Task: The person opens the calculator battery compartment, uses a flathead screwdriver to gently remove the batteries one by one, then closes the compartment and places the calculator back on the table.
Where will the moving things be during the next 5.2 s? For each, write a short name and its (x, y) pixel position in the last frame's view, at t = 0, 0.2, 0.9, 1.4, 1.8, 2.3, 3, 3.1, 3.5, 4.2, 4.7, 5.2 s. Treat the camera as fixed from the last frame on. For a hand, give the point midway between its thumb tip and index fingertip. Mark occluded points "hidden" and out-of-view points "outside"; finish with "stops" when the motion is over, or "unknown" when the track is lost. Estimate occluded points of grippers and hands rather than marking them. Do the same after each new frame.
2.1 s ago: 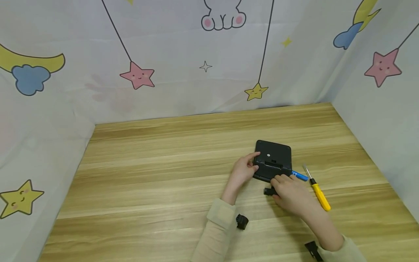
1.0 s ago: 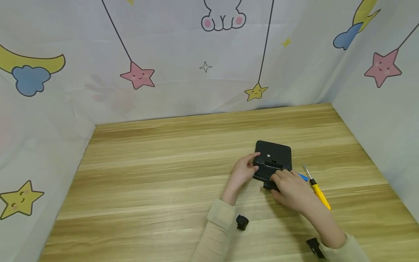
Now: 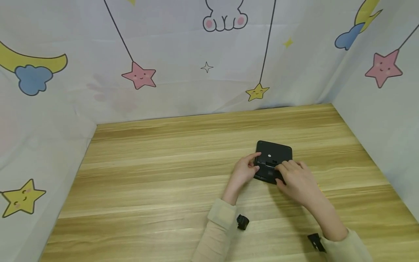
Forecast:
black battery cover: (271, 173) (272, 170) (273, 166) (273, 164) (272, 164) stops
right hand: (272, 174) (273, 171) (273, 166) (272, 163) (271, 163) (270, 162) (269, 162) stops

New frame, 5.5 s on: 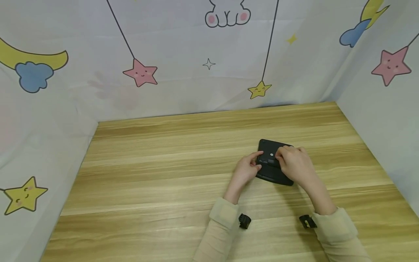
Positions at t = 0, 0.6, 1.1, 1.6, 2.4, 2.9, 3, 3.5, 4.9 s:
right hand: (272, 158) (273, 159) (272, 159) (271, 161) (270, 162) (271, 163) (271, 163) (274, 164) (286, 165)

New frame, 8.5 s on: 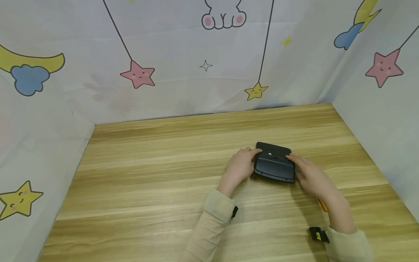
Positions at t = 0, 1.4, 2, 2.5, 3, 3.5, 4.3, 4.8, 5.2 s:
black calculator: (274, 162) (274, 159) (274, 159) (275, 158) (277, 158) (278, 156) (277, 154) stops
left hand: (253, 155) (251, 150) (252, 149) stops
right hand: (286, 163) (286, 159) (287, 157) (287, 157) (288, 156) (290, 154) (290, 153) stops

